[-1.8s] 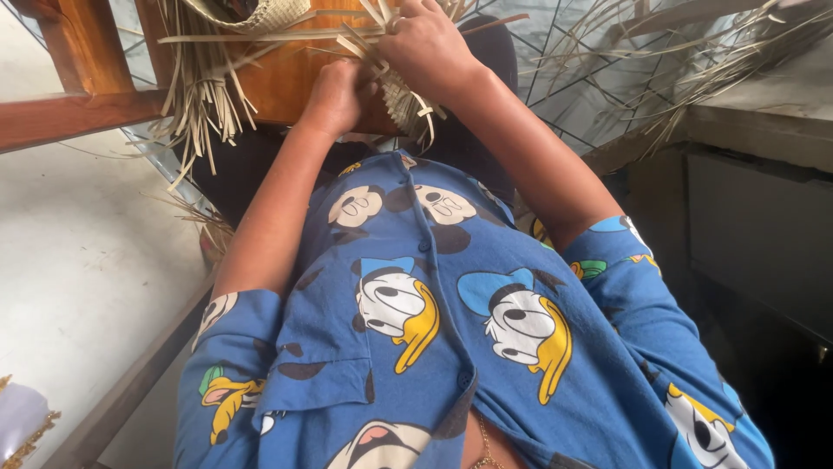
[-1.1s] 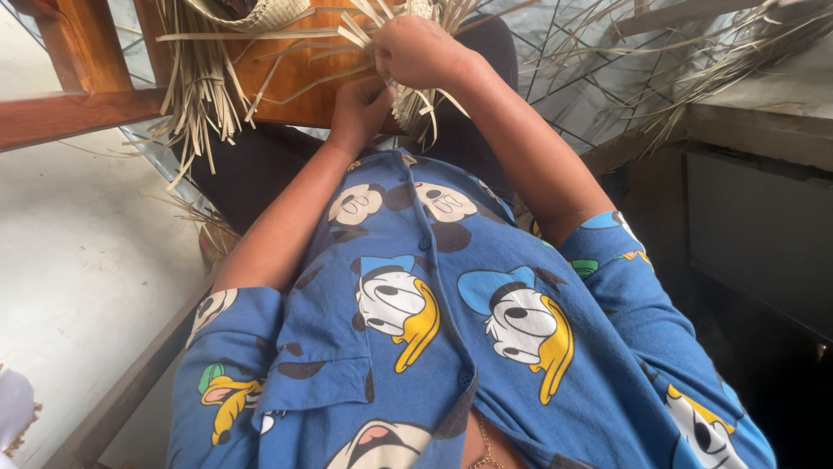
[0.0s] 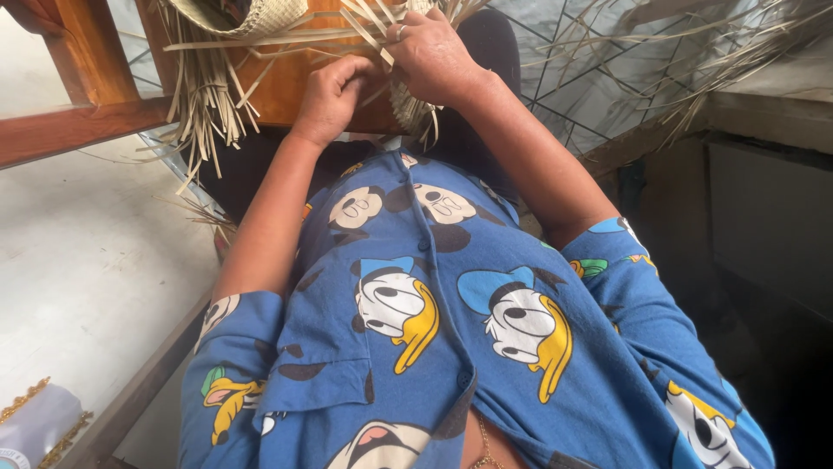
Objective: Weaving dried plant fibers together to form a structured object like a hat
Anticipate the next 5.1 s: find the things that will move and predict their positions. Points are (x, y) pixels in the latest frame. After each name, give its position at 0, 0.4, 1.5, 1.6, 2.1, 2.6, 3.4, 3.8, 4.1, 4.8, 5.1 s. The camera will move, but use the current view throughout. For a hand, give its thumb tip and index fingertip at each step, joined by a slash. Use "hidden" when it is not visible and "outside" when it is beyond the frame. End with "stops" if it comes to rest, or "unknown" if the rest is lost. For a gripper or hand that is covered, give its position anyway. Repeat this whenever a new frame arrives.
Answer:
left hand: (359, 83)/(377, 73) (380, 85)/(390, 85) (393, 85)/(380, 80) (399, 83)/(387, 83) (392, 86)/(393, 78) (389, 81)/(389, 84) (389, 79)/(393, 72) (380, 85)/(381, 93) (381, 85)/(395, 82) (391, 75)/(394, 80) (397, 72)/(385, 82)
right hand: (397, 65)/(400, 60) (392, 69)/(401, 65) (402, 67)/(400, 70) (398, 66)/(397, 69) (405, 54)/(407, 56) (401, 68)/(392, 69) (386, 63)/(384, 66) (403, 60)/(397, 58) (387, 62)/(396, 64) (404, 63)/(416, 67) (399, 60)/(404, 71)

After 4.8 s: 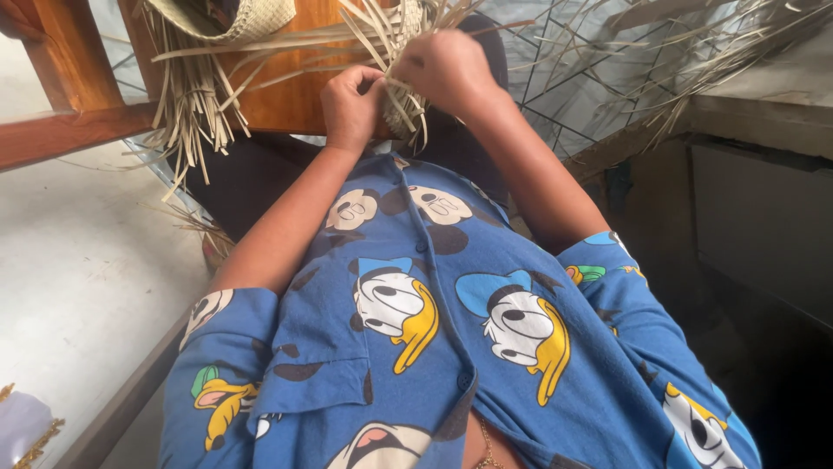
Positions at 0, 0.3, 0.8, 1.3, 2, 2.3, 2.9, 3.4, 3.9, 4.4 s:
left hand: (385, 79)/(387, 84) (390, 76)/(378, 86) (392, 70)/(384, 86) (389, 75)/(390, 73) (388, 71)/(390, 67) (401, 64)/(390, 71) (398, 62)/(382, 70) (394, 63)/(397, 60) (402, 64)/(389, 57) (384, 54)/(372, 90)
right hand: (397, 67)/(410, 72) (392, 64)/(397, 75) (388, 60)/(385, 52) (408, 89)/(402, 85) (412, 75)/(421, 81) (393, 44)/(398, 54) (398, 36)/(391, 38) (433, 95)/(411, 96) (407, 74)/(392, 47) (362, 147)/(371, 151)

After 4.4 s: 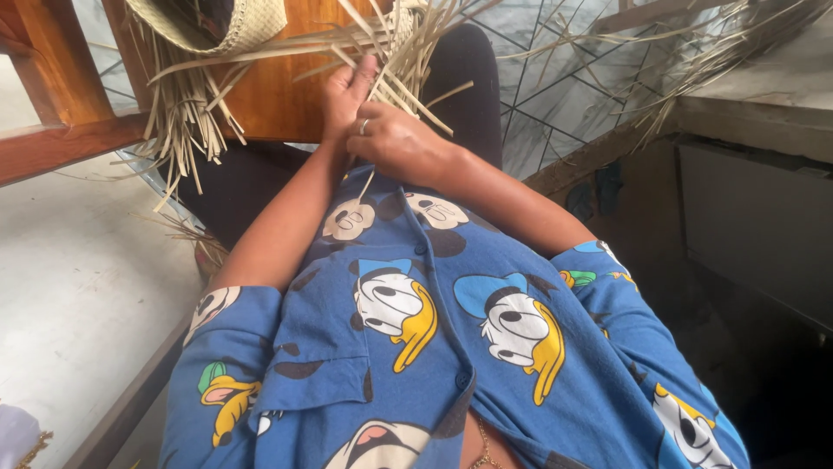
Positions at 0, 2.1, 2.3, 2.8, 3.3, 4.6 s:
left hand: (372, 59)/(361, 94) (381, 87)/(373, 103) (383, 89)/(375, 104) (398, 82)/(376, 103) (384, 87)/(361, 105) (389, 86)/(360, 105)

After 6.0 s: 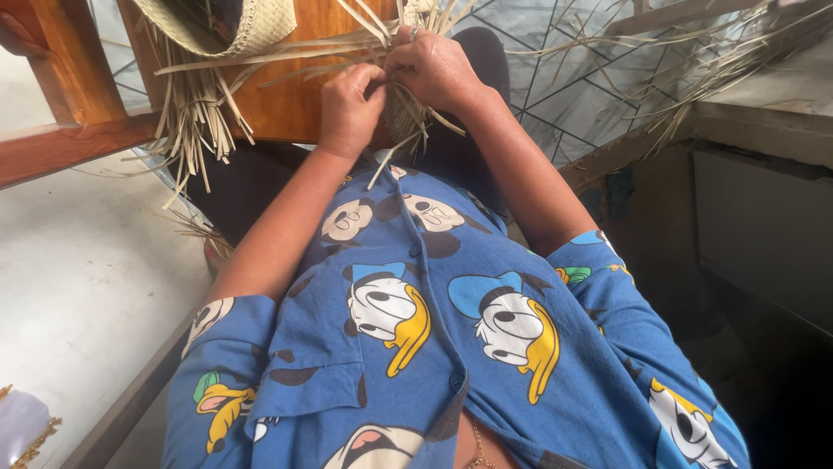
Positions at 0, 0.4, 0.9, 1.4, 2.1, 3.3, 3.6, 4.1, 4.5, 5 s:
right hand: (393, 72)/(390, 75) (393, 71)/(390, 76) (409, 62)/(401, 65) (449, 35)/(446, 45) (375, 63)/(379, 60) (410, 59)/(419, 66) (406, 69)/(401, 72) (405, 66)/(415, 61) (384, 67)/(411, 72) (397, 57)/(404, 69)

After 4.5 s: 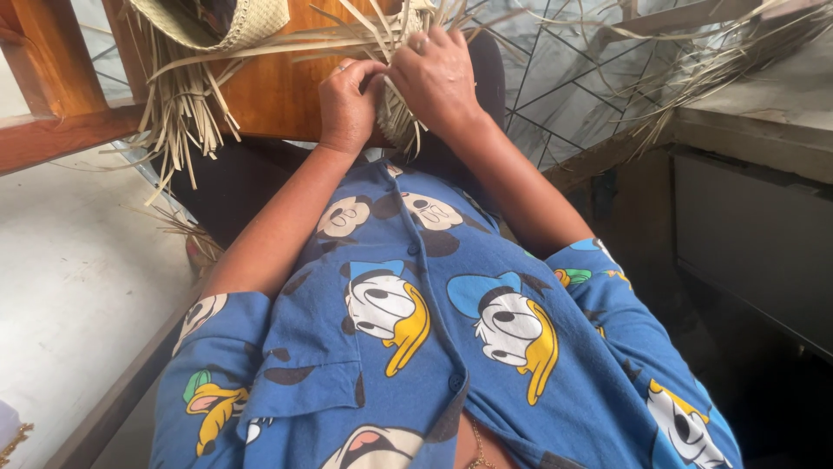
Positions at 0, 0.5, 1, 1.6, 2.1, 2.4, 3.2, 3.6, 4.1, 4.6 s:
left hand: (379, 77)/(386, 71) (375, 76)/(385, 73) (394, 70)/(387, 76) (385, 73)/(380, 72) (382, 64)/(381, 84) (383, 70)/(389, 62) (377, 74)/(379, 84) (397, 64)/(387, 62) (388, 65)/(380, 76) (382, 60)/(378, 76)
right hand: (379, 63)/(407, 68) (393, 53)/(400, 65) (376, 52)/(369, 61) (412, 64)/(420, 70) (408, 94)/(410, 102) (405, 79)/(412, 79) (394, 11)/(393, 30) (389, 42)/(393, 36) (395, 35)/(398, 38) (428, 92)/(402, 96)

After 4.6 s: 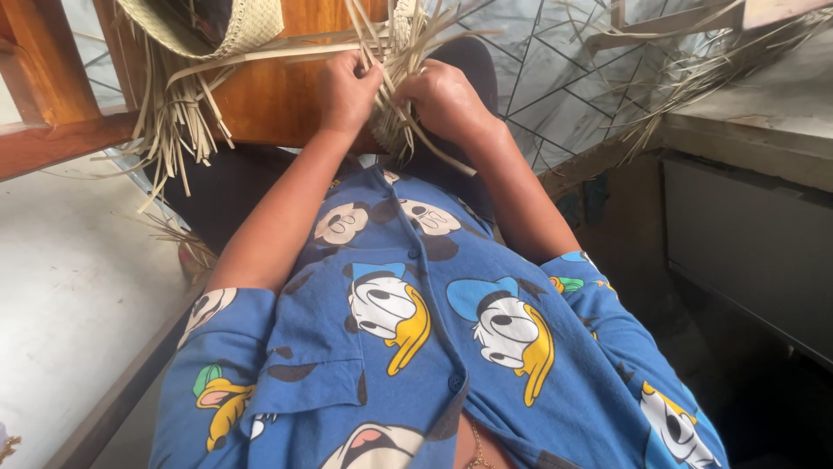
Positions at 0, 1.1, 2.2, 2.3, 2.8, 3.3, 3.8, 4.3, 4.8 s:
left hand: (375, 67)/(372, 83) (375, 56)/(359, 82) (383, 81)/(371, 100) (383, 80)/(372, 98) (376, 81)/(354, 101) (377, 76)/(375, 87) (370, 72)/(347, 93) (365, 83)/(370, 84) (369, 80)/(372, 82)
right hand: (421, 99)/(396, 103) (341, 129)/(335, 128) (373, 69)/(374, 77) (371, 67)/(376, 72) (399, 60)/(397, 62) (380, 52)/(375, 48) (374, 64)/(377, 64) (372, 64)/(375, 66) (378, 63)/(385, 71)

